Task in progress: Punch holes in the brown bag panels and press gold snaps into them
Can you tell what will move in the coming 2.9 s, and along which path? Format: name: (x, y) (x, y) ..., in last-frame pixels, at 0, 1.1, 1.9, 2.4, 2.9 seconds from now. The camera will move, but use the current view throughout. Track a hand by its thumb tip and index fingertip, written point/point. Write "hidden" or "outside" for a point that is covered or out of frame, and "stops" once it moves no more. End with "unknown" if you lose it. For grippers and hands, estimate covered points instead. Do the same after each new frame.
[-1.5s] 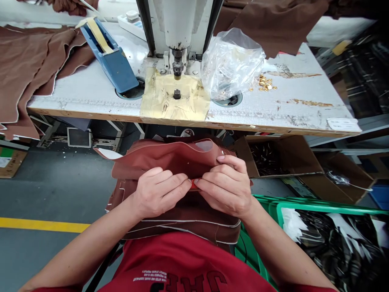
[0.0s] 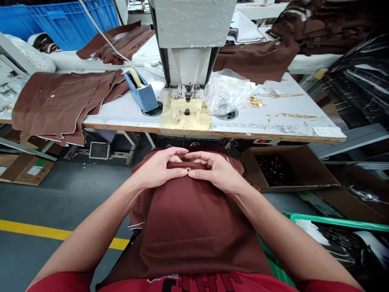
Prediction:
brown fabric bag panel: (190, 219) (187, 218) (187, 218) (143, 159) (154, 162)
gold snap: (188, 170) (186, 172) (186, 173) (138, 137) hidden
left hand: (189, 171)/(189, 152) (183, 175)/(184, 160) (181, 175)/(182, 164) (144, 138)/(145, 145) (167, 164)/(167, 166)

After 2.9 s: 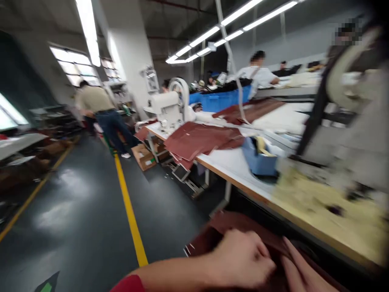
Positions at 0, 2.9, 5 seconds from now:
brown fabric bag panel: (255, 239) (247, 225) (236, 204)
gold snap: hidden (235, 210) (245, 218)
left hand: (283, 263)/(275, 262) (235, 209)/(232, 210) (245, 215)/(240, 220)
right hand: (279, 244)/(277, 225) (273, 152)/(273, 154) (242, 184)/(240, 189)

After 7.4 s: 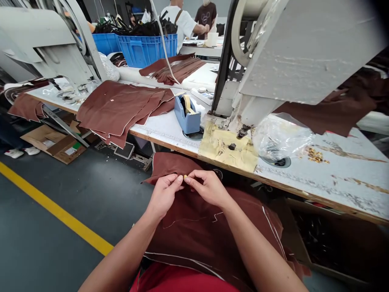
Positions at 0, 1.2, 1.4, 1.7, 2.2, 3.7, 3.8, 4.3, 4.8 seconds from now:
brown fabric bag panel: (185, 215) (124, 123) (115, 109) stops
brown fabric bag panel: (255, 227) (255, 227) (255, 227) (255, 227) (255, 227) (249, 229) (248, 228) (254, 228) (253, 214)
gold snap: hidden hidden hidden hidden hidden (221, 205) (220, 204) (225, 205) (231, 206)
right hand: (186, 178)/(186, 185) (272, 141)/(267, 139) (273, 140)/(269, 140) (265, 133)/(259, 132) (248, 142)/(250, 136) (224, 206)/(221, 204) (224, 207)/(221, 207) (223, 208)/(225, 200) (230, 228)/(226, 227)

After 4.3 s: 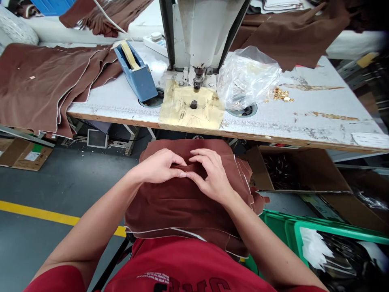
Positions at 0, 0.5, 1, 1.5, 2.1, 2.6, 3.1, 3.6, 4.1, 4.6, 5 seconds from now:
brown fabric bag panel: (185, 195) (192, 180) (191, 214) (182, 236) (181, 242) (181, 236) (181, 233) (181, 229) (180, 224) (180, 218) (161, 204)
gold snap: (187, 171) (188, 171) (190, 171) (183, 193) (183, 197) (183, 194) (183, 192) (182, 190) (181, 187) (174, 181) hidden
left hand: (188, 175)/(188, 174) (180, 190)/(187, 188) (189, 174)/(196, 154) (184, 193)/(189, 175) (185, 203)/(190, 177) (185, 201)/(188, 178) (183, 197)/(186, 177) (178, 196)/(182, 173) (177, 194)/(181, 173) (168, 189)/(165, 184) (149, 151)/(147, 152)
right hand: (188, 173)/(189, 165) (195, 190)/(190, 190) (195, 171)/(183, 157) (185, 200)/(176, 180) (187, 203)/(176, 181) (187, 198)/(178, 179) (186, 197)/(178, 180) (189, 195)/(178, 177) (189, 190)/(179, 174) (185, 178)/(177, 163) (143, 176)/(157, 142)

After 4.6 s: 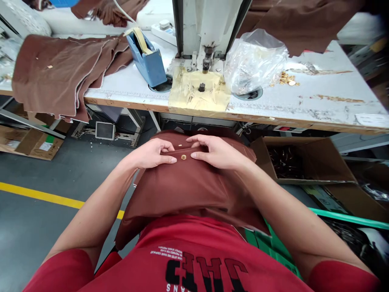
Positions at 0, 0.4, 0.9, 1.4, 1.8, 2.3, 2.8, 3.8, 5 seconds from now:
brown fabric bag panel: (188, 188) (171, 176) (186, 174) (198, 159) (204, 136) (205, 118) (202, 114) (179, 141) (163, 135)
gold snap: (184, 157) hidden hidden hidden hidden hidden hidden hidden (154, 120)
left hand: (178, 162)/(175, 159) (162, 128)/(159, 131) (180, 147)/(178, 142) (197, 123)/(201, 127) (197, 94)/(192, 106) (197, 79)/(194, 89) (197, 83)/(192, 93) (165, 119)/(170, 130) (152, 116)/(153, 131)
right hand: (194, 154)/(186, 141) (157, 150)/(169, 121) (190, 154)/(196, 139) (213, 129)/(213, 125) (214, 96)/(210, 100) (212, 80)/(209, 89) (211, 80)/(211, 89) (164, 78)/(161, 83) (150, 55)/(154, 64)

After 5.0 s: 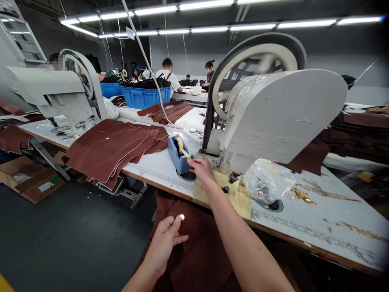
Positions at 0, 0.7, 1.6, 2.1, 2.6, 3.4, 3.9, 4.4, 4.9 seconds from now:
brown fabric bag panel: (191, 243) (196, 281) (144, 190) (122, 151) (122, 151) hidden hidden hidden hidden
brown fabric bag panel: hidden hidden outside outside outside (165, 195) (137, 160) stops
left hand: (182, 213)/(177, 228) (186, 219)/(189, 233) unknown
right hand: (187, 158)/(187, 161) (189, 221)/(189, 231) (259, 181)/(256, 180) (231, 185)/(230, 182) (230, 185)/(233, 181) (238, 182)/(236, 179) (235, 177)/(235, 176) (233, 181)/(231, 178) (245, 189)/(241, 182)

